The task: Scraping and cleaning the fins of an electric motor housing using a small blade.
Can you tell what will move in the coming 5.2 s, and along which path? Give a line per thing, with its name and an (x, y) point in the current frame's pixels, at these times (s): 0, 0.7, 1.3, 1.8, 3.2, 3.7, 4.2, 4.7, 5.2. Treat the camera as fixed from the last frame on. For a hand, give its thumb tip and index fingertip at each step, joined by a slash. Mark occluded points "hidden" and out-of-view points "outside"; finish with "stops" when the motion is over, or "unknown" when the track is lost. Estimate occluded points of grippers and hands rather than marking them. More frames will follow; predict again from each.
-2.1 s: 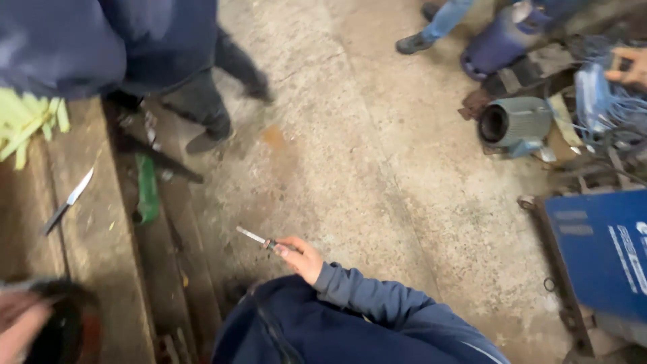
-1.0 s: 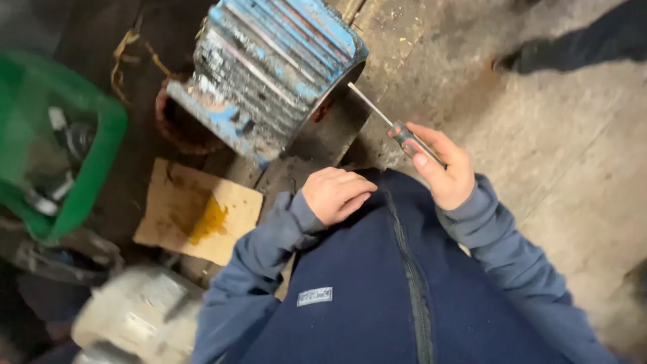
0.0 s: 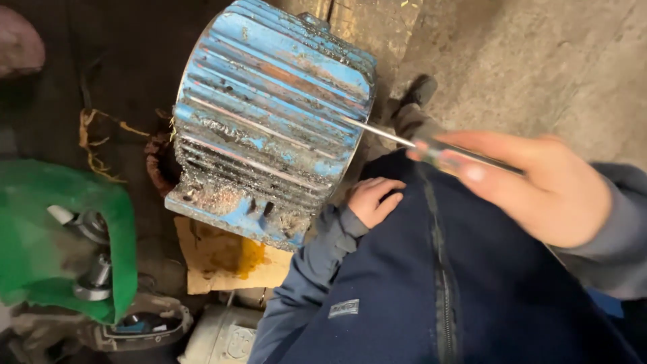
flat screwdriver with gray and red handle: (427, 150) (400, 142) (283, 99) (338, 120) (250, 63) (428, 179) (415, 181) (396, 188) (398, 185)
left hand: (400, 197)/(402, 187) (400, 186)/(402, 172) (393, 193)/(396, 180) (395, 193)/(396, 180) (399, 193)/(400, 179) (407, 190)/(407, 175) (401, 192)/(401, 176) (403, 189)/(405, 174) (401, 191)/(401, 178)
right hand: (462, 169)/(434, 143) (412, 158)/(393, 125) (325, 134)/(313, 103) (366, 141)/(347, 107) (282, 84)/(281, 64) (465, 203)/(442, 170) (444, 210)/(438, 172) (415, 219)/(407, 180) (414, 213)/(406, 178)

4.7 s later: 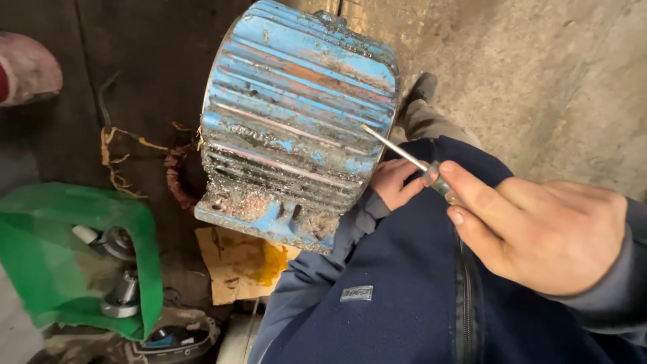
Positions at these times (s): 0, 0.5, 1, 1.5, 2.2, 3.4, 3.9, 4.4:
flat screwdriver with gray and red handle: (433, 176) (434, 173) (421, 163) (421, 164) (415, 164) (417, 155) (377, 114) (276, 88)
left hand: (426, 181)/(426, 165) (424, 183)/(423, 170) (412, 170)/(413, 157) (417, 176)/(417, 160) (415, 179)/(416, 162) (412, 177)/(416, 159) (404, 170)/(403, 148) (408, 175)/(402, 147)
right hand: (456, 206)/(446, 167) (453, 201)/(444, 165) (444, 192)/(439, 154) (445, 190)/(437, 157) (451, 185)/(422, 175) (443, 189)/(424, 146) (413, 132)/(394, 87) (342, 125)/(329, 89)

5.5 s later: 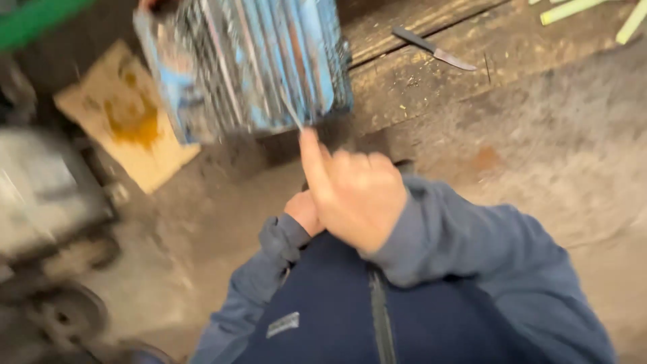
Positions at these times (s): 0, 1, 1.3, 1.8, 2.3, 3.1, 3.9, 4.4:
flat screwdriver with gray and red handle: (302, 129) (248, 81) (273, 154) (276, 119) (265, 67) (254, 19) (279, 168) (268, 109)
left hand: (341, 218)/(345, 200) (325, 205)/(332, 198) (314, 197)/(324, 190) (293, 191)/(302, 186) (293, 184)/(308, 167) (300, 183)/(308, 179) (295, 191)/(300, 189) (296, 188)/(300, 186)
right hand: (324, 187)/(306, 136) (268, 126)/(265, 82) (281, 194)/(290, 160) (280, 160)/(294, 124) (265, 115)/(285, 85) (256, 69)/(277, 37) (263, 196)/(286, 161) (269, 153)/(284, 117)

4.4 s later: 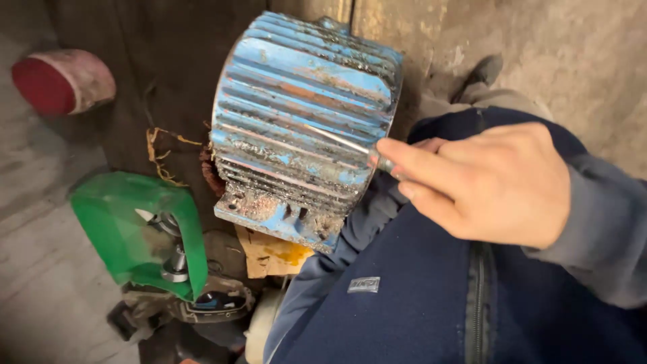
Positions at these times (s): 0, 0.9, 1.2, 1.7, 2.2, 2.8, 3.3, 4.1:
flat screwdriver with gray and red handle: (378, 159) (409, 10) (409, 10) (409, 10) hidden hidden hidden hidden
small knife with black handle: outside outside outside outside (53, 291) outside outside outside
left hand: (447, 160)/(448, 153) (492, 101)/(483, 98) (500, 88)/(487, 87) (415, 245)/(385, 221) (227, 136)/(220, 113) (250, 98)/(248, 75) (244, 97)/(244, 78) (254, 98)/(248, 81)
right hand: (422, 186)/(396, 145) outside outside outside outside/(210, 11) (125, 49)/(184, 66) (140, 67)/(187, 76) (125, 114)/(214, 104)

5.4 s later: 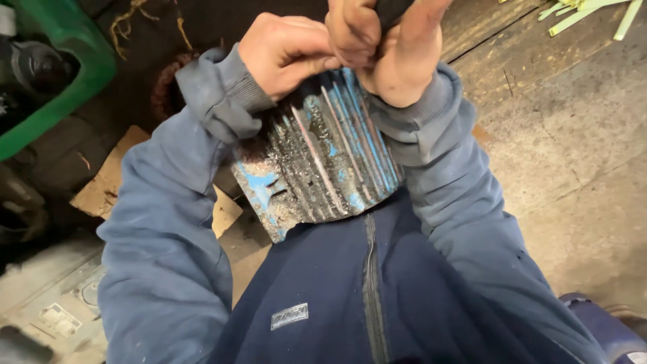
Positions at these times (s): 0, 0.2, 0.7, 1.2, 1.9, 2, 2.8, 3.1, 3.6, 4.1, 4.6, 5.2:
small knife with black handle: (389, 16) (378, 11) outside (360, 6) (358, 29) (361, 30) (411, 44) (438, 46) (443, 63) (447, 78) (451, 90) hidden
left hand: (338, 67)/(342, 56) (336, 67)/(345, 54) (328, 67)/(335, 61) (325, 72)/(334, 62) (343, 68)/(356, 63) (347, 80)/(361, 70) (361, 92)/(377, 88) (373, 101)/(388, 87) (388, 68)/(401, 57) (393, 107)/(404, 102) (390, 113)/(401, 105) (385, 106)/(401, 104)
right hand: (449, 3)/(376, 46) outside/(366, 38) (397, 7)/(357, 33) (353, 11)/(337, 42) (382, 24)/(356, 49) (380, 32)/(357, 57) (449, 54)/(395, 78) (477, 80)/(413, 84) (496, 59)/(440, 76) (538, 45)/(453, 86) (488, 87)/(440, 108) (459, 79)/(429, 99)

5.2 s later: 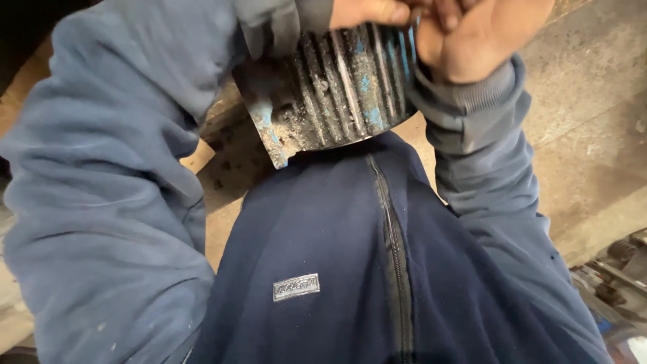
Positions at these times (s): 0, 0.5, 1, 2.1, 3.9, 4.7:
left hand: (408, 29)/(425, 30) (403, 42)/(426, 41) (385, 61)/(395, 59) (404, 82)/(415, 83) (465, 193)/(459, 183) (403, 255)/(400, 239)
right hand: outside/(475, 13) outside/(471, 23) (544, 40)/(464, 72) (529, 55)/(479, 75) outside/(460, 3) unknown

